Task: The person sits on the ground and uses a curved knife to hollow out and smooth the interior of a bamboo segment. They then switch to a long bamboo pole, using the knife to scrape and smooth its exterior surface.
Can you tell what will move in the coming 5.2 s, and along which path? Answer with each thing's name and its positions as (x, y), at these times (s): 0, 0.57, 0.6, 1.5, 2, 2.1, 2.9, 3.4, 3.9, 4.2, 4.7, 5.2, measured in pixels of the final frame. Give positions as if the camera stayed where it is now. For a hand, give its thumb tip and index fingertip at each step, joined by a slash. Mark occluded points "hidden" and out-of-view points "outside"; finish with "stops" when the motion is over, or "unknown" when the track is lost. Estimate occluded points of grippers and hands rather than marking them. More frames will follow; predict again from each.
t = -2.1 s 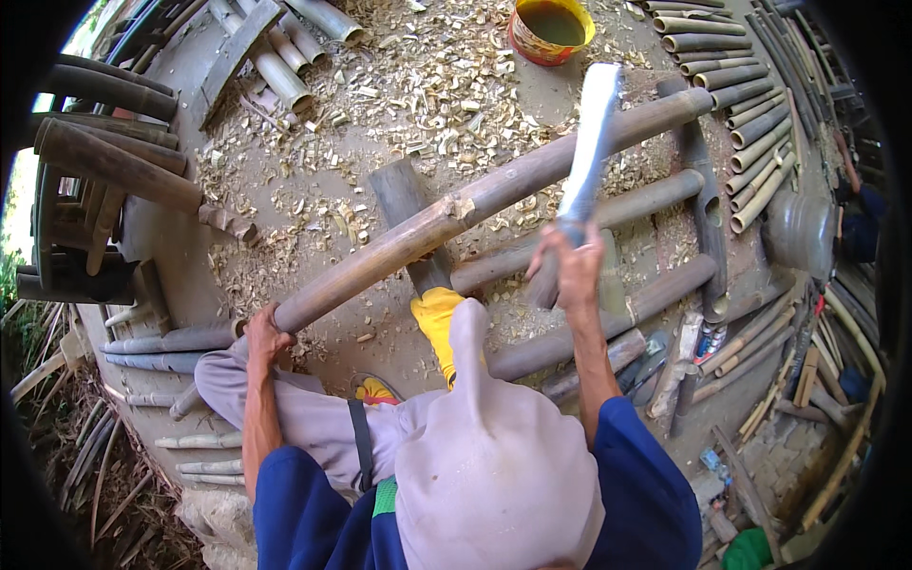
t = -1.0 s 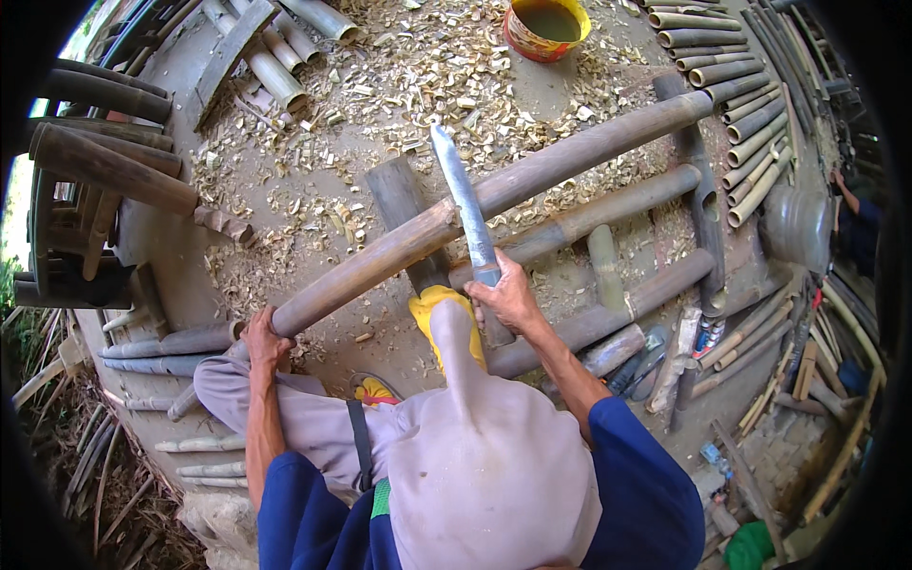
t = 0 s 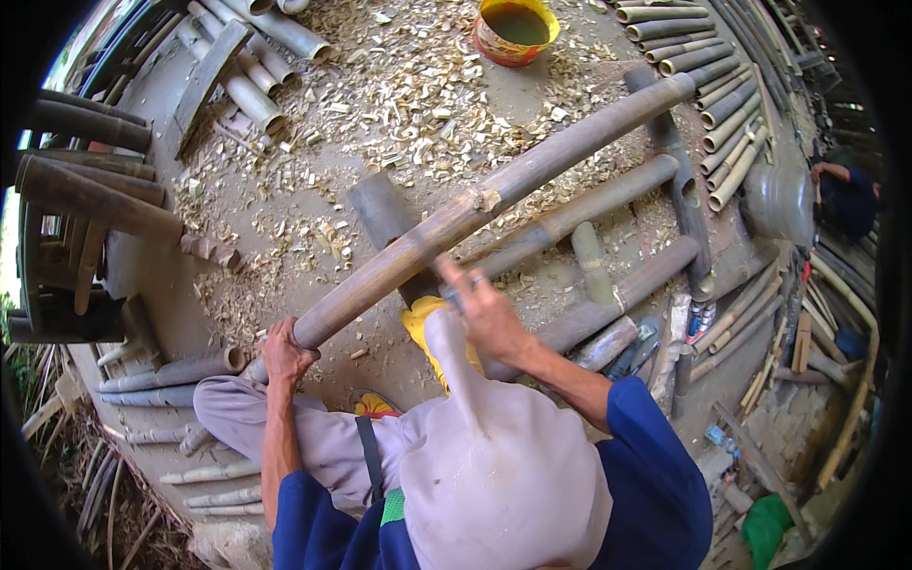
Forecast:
long curved knife: (425, 274) (406, 266) (404, 276) (504, 195) (419, 246) (467, 212) (475, 186) (464, 221) (484, 190) (494, 189) (539, 191) (581, 205)
long brown bamboo pole: (463, 214) (473, 201) (473, 202) (463, 205) (465, 206) (464, 204) (465, 200) (470, 199) (476, 204) (477, 202) (478, 196) (481, 169)
left hand: (312, 351)/(299, 326) (314, 346)/(301, 321) (314, 345)/(301, 320) (309, 347)/(297, 320) (311, 347)/(297, 316) (310, 348)/(296, 318) (315, 344)/(301, 314) (318, 345)/(303, 317) (319, 346)/(303, 319) (322, 343)/(305, 314) (324, 343)/(307, 316) (425, 232)/(415, 189)
right hand: (455, 301)/(451, 255) (470, 319)/(460, 276) (467, 324)/(449, 284) (516, 227)/(503, 226) (466, 303)/(450, 263) (487, 274)/(483, 227) (508, 255)/(508, 208) (496, 276)/(495, 230) (506, 269)/(508, 219) (509, 260)/(520, 207) (548, 228)/(560, 182) (554, 256)/(583, 227)

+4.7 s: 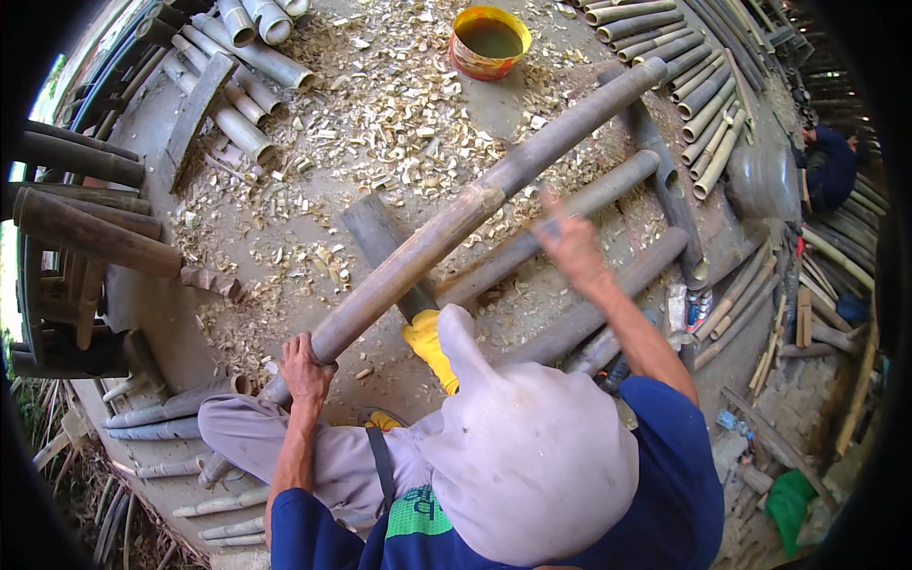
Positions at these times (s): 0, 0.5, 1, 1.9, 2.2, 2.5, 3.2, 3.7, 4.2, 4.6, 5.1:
long curved knife: (524, 199) (566, 208) (550, 202) (468, 241) (466, 240) (459, 245) (492, 227) (482, 230) (499, 219) (448, 254) (532, 213)
long brown bamboo pole: (466, 211) (467, 183) (413, 211) (440, 235) (440, 233) (437, 235) (442, 237) (443, 237) (445, 229) (442, 228) (447, 202)
left hand: (328, 367)/(310, 341) (419, 250)/(405, 208) (310, 341)/(284, 308) (337, 377)/(317, 357) (338, 375)/(316, 355) (336, 380)/(316, 362) (337, 385)/(318, 363) (337, 382)/(317, 360) (336, 380)/(318, 359) (337, 381)/(318, 360) (414, 274)/(389, 237)
right hand: (537, 234)/(544, 189) (545, 260)/(570, 229) (520, 270)/(532, 263) (486, 259)/(485, 261) (488, 259)/(490, 267) (478, 269)/(484, 273) (488, 259)/(487, 264) (489, 256)/(491, 265) (496, 244)/(494, 253) (468, 281)/(473, 285) (521, 252)/(519, 262)

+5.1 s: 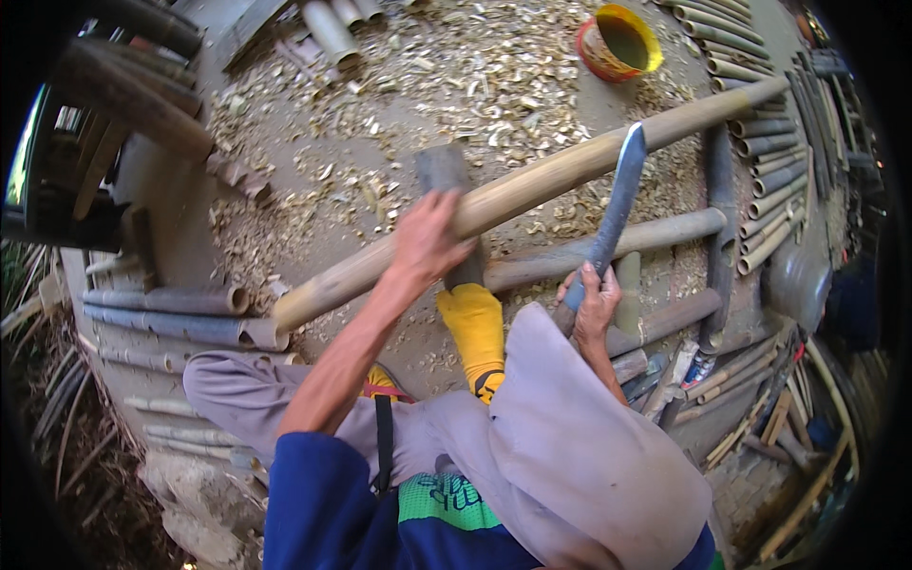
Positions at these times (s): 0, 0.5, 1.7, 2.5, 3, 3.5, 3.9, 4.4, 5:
long curved knife: (610, 228) (565, 215) (543, 177) (640, 260) (637, 286) (630, 295) (623, 304) (623, 304) (632, 279)
long brown bamboo pole: (534, 182) (609, 135) (595, 132) (602, 133) (595, 147) (583, 199) (688, 169) (50, 275) (111, 349)
left hand: (473, 242)/(461, 194) (425, 243)/(412, 214) (424, 231)/(399, 196) (414, 241)/(394, 198) (380, 273)/(378, 227) (348, 331)/(341, 289) (427, 281)/(406, 209) unknown
right hand: (588, 262)/(581, 270) (556, 267)/(553, 275) (548, 205)/(539, 221) (591, 281)/(601, 281) (605, 300)/(634, 290) (647, 169)/(618, 157) unknown

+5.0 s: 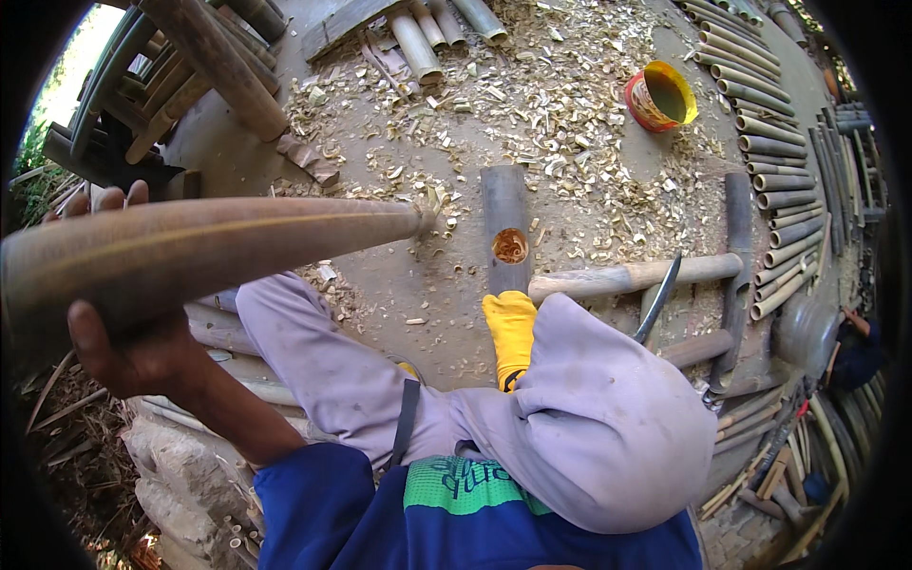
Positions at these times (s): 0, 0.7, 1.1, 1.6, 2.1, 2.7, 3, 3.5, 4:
long curved knife: (654, 311) (393, 201) (391, 197) (399, 168) (386, 198) (393, 163) (385, 162) (391, 185) (391, 196)
long brown bamboo pole: (185, 249) (261, 342) (262, 317) (243, 344) (239, 343) (236, 337) (236, 333) (250, 325) (253, 314)
left hand: (69, 310)/(64, 211) (178, 512)/(101, 419) (178, 491)/(90, 394) (152, 492)/(95, 400) (154, 503)/(94, 396) (144, 471)/(94, 382) (144, 465)/(93, 377) (137, 475)/(76, 395) (160, 483)/(78, 379)
right hand: (611, 376)/(633, 367) (444, 256)/(442, 229) (442, 261)/(443, 229) (419, 253)/(426, 219) (441, 260)/(437, 230) (421, 254)/(424, 218) (422, 243)/(429, 216) (428, 253)/(432, 222) (435, 260)/(435, 229)

